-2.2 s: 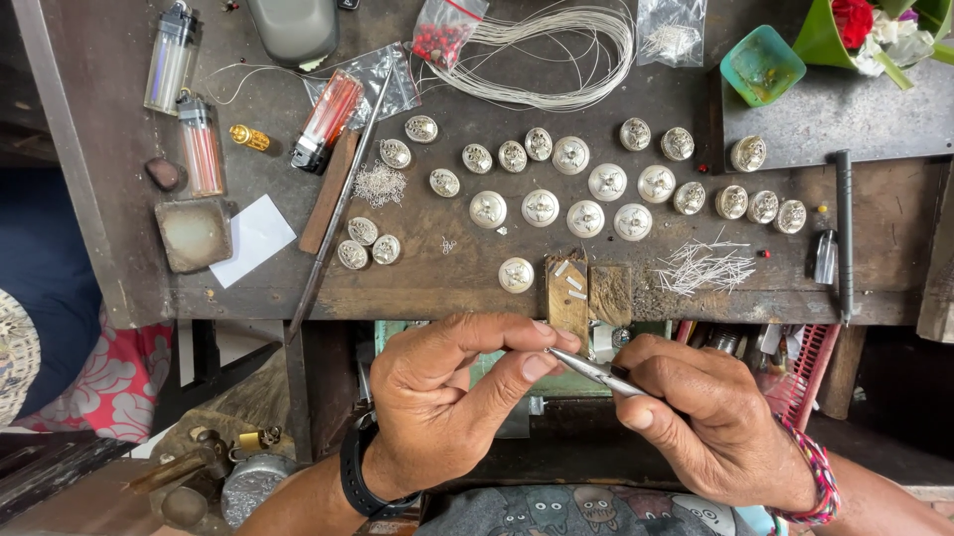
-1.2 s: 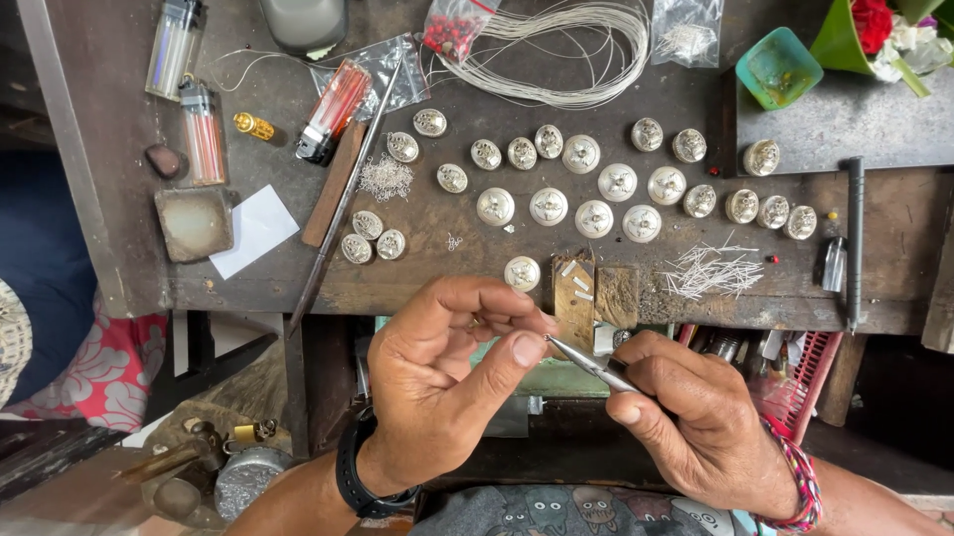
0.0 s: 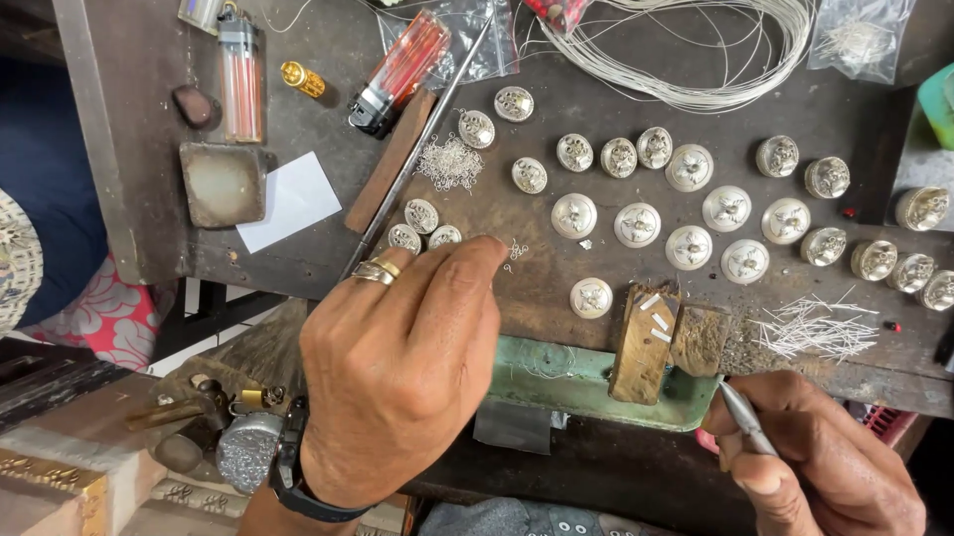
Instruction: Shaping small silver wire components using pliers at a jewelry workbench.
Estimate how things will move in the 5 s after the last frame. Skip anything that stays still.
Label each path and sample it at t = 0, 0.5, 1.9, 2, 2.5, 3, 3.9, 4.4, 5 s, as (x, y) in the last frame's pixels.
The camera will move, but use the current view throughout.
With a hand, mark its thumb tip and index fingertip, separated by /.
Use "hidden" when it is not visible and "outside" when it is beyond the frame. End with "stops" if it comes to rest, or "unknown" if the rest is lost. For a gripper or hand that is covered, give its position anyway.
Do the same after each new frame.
small steel pliers: (750, 427) (803, 432) outside outside outside outside outside outside outside
left hand: (480, 257)/(500, 247) (456, 275)/(493, 272) (779, 496)/(779, 470) (782, 495)/(781, 469) (774, 481)/(773, 460) (776, 487)/(772, 463) (768, 483)/(772, 463) (773, 482)/(774, 464) (779, 513)/(772, 483)
right hand: (748, 456)/(706, 433) (802, 484)/(784, 489) outside outside outside outside outside outside outside

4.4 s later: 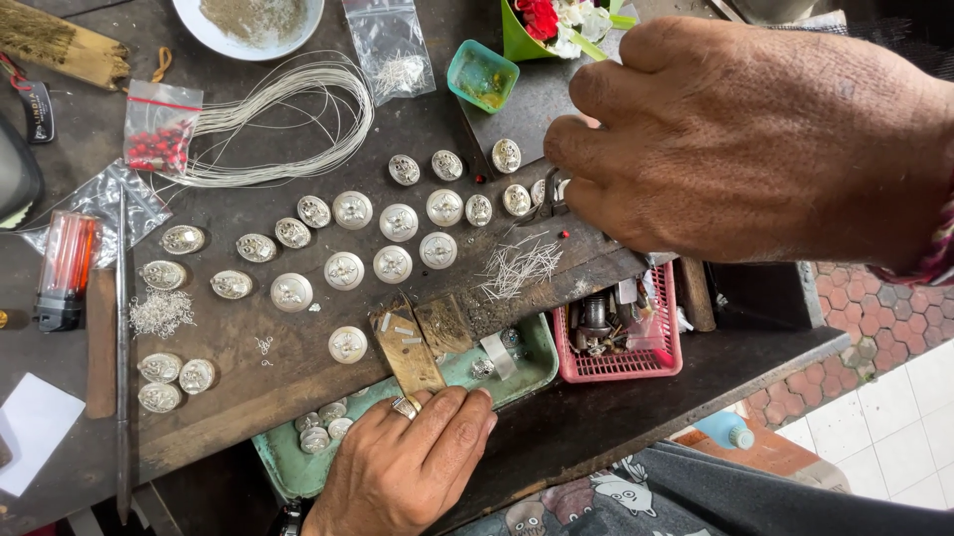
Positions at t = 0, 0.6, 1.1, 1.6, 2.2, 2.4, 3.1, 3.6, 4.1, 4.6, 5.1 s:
small steel pliers: (552, 194) (549, 221) (441, 410) (441, 422) (401, 450) (398, 445) (405, 448) (400, 448) (416, 425) (405, 450) (408, 466)
tiny silver wire piece: hidden hidden hidden (363, 444) (333, 442) (334, 436) (332, 447) (325, 455) (337, 439) (325, 464) (329, 482)
left hand: (490, 412)/(484, 398) (480, 438)/(462, 420) (382, 458)/(365, 402) (349, 457)/(354, 456) (290, 463)/(311, 442) (295, 458)/(315, 436) (287, 477)/(307, 457) (282, 481)/(297, 460) (282, 475)/(299, 462) (278, 498)/(300, 478) (279, 523)/(298, 494)
right hand: (604, 169)/(655, 176) (623, 208)/(651, 222) (505, 382)/(563, 383) (499, 443)/(543, 406) (422, 466)/(469, 466) (418, 460)/(458, 470) (424, 462)/(467, 468) (414, 481)/(471, 474) (419, 460)/(448, 413) (422, 477)/(460, 493) (418, 505)/(465, 486)

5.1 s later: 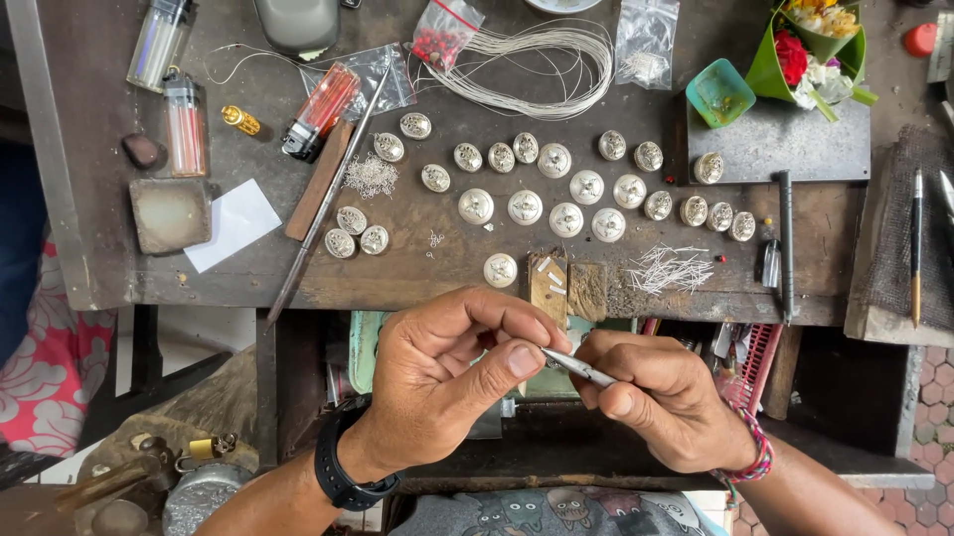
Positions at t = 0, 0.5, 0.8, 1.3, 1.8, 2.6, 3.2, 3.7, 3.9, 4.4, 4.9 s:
small steel pliers: (589, 372) (582, 360) (582, 369) (591, 368) (583, 354) (596, 357) (618, 360) (605, 355) (601, 358) (595, 361) (591, 361)
tiny silver wire piece: (543, 350) (541, 340) (541, 349) (544, 343) (540, 334) (544, 339) (564, 346) (557, 337) (551, 336) (540, 342) (543, 339)
left hand: (533, 352)/(541, 341) (537, 355)/(535, 341) (532, 351)/(536, 342) (537, 342)/(550, 332) (535, 338)/(550, 329) (537, 337)/(546, 328) (555, 337)/(580, 334) (553, 337)/(567, 325) (549, 336)/(561, 321) (534, 328)/(558, 323) (537, 326)/(559, 329)
right hand: (612, 399)/(621, 413) (582, 387)/(604, 367) (602, 396)/(612, 405) (608, 393)/(612, 393) (588, 381)/(608, 357) (632, 382)/(648, 386) (664, 380)/(679, 385) (642, 377)/(644, 380) (630, 378)/(634, 382) (622, 384)/(626, 386) (617, 386)/(625, 387)

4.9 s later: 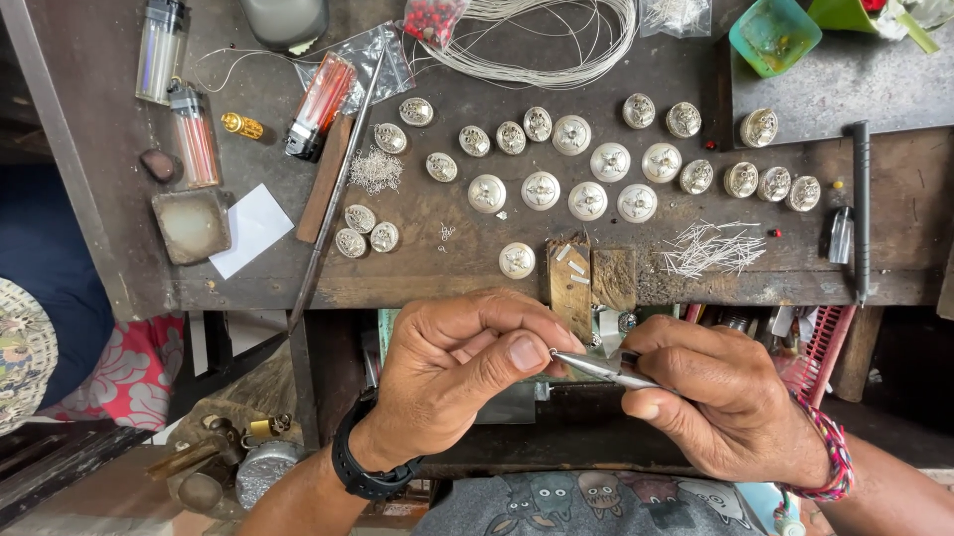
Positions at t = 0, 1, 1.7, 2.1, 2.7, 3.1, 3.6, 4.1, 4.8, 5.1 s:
small steel pliers: (611, 371) (602, 367) (585, 378) (594, 378) (596, 378) (592, 380) (579, 382) (574, 388) (568, 378) (569, 375)
tiny silver wire piece: (553, 353) (542, 345) (530, 349) (535, 346) (538, 353) (534, 355) (527, 355) (525, 359) (518, 344) (519, 344)
left hand: (538, 347)/(566, 347) (522, 340)/(541, 338) (515, 340)/(538, 343) (513, 351)/(537, 348) (519, 346)/(526, 335) (505, 348)/(519, 342) (500, 356)/(506, 341) (501, 358)/(503, 348) (497, 339)/(514, 346) (497, 342)/(514, 349)
right hand: (638, 403)/(651, 397) (630, 402)/(651, 406) (613, 409)/(612, 446) (633, 409)/(660, 438) (636, 398)/(662, 444) (628, 402)/(658, 440) (607, 416)/(635, 439) (593, 426)/(606, 443) (599, 407)/(615, 439) (601, 405)/(623, 440)

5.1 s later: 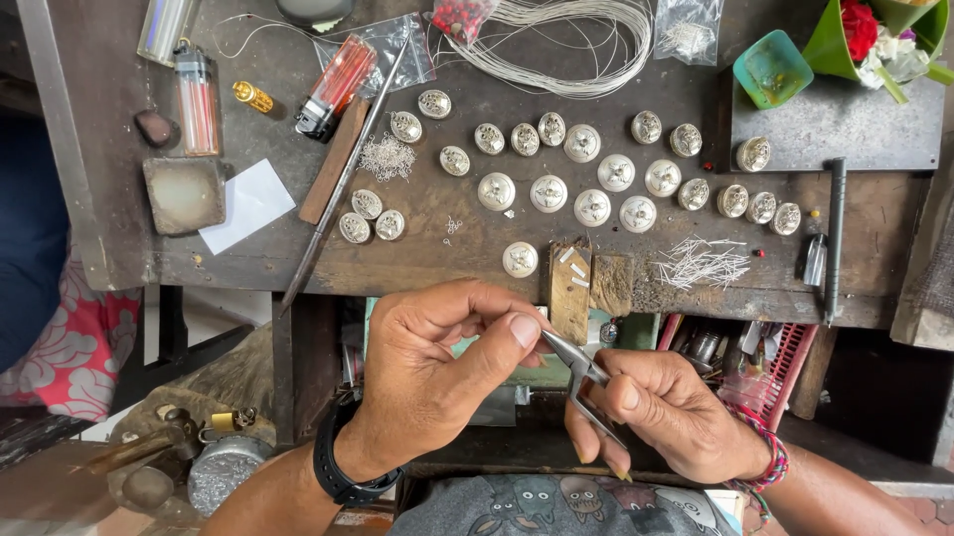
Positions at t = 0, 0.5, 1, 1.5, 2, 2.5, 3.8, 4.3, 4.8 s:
small steel pliers: (583, 365) (584, 364) (581, 365) (581, 366) (697, 380) (681, 334) (616, 350) (618, 352) (614, 358)
tiny silver wire piece: (541, 329) (543, 332) (539, 332) (538, 338) (629, 377) (631, 366) (569, 314) (573, 320) (572, 324)
left hand: (528, 323)/(540, 332) (534, 325)/(545, 334) (531, 321)/(540, 329) (529, 325)/(539, 334) (619, 368)/(624, 378) (622, 360)/(625, 364) (575, 315)/(588, 298) (577, 320)/(583, 304) (577, 317)/(585, 307)
right hand: (618, 392)/(631, 429) (619, 390)/(624, 434) (617, 392)/(632, 431) (618, 396)/(603, 441) (641, 389)/(707, 389) (643, 369)/(697, 378) (648, 376)/(646, 392) (650, 378)/(627, 384) (641, 382)/(651, 393)

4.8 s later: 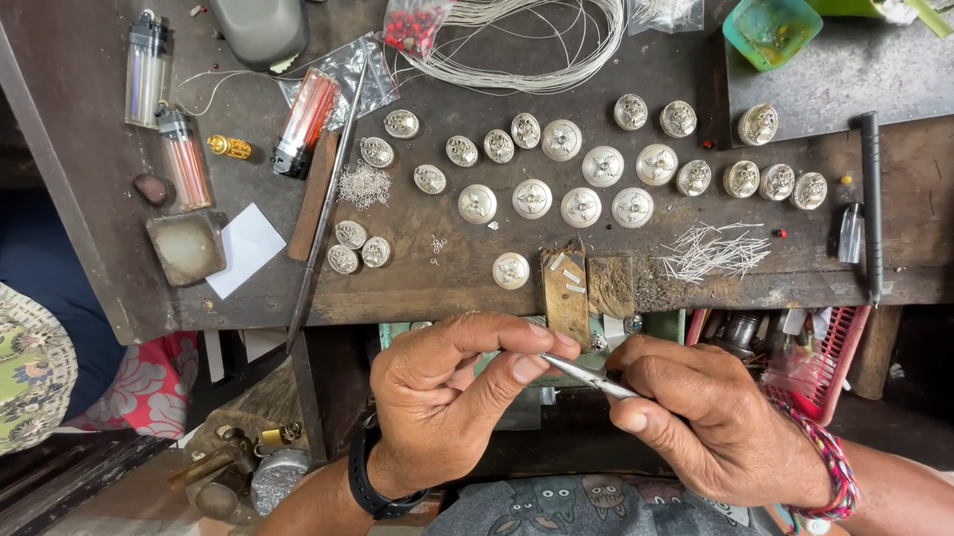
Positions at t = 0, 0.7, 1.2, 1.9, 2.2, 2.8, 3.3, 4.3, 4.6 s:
small steel pliers: (599, 383) (589, 371) (600, 360) (592, 365) (598, 367) (595, 369) (594, 378) (689, 390) outside
tiny silver wire piece: (543, 356) (534, 346) (529, 340) (534, 342) (538, 341) (538, 341) (526, 356) hidden hidden
left hand: (536, 357)/(544, 345) (526, 353)/(527, 342) (501, 345)/(515, 332) (521, 350)/(509, 330) (523, 357)/(505, 323) (527, 350)/(494, 316) (504, 358)/(480, 329) (404, 287)/(402, 270) (549, 350)/(529, 332)
right hand: (625, 411)/(645, 417) (607, 405)/(623, 390) (617, 399)/(632, 378) (610, 398)/(623, 382) (616, 399)/(625, 388) (614, 398)/(622, 402) (613, 417)/(619, 411) (719, 461)/(707, 449) outside

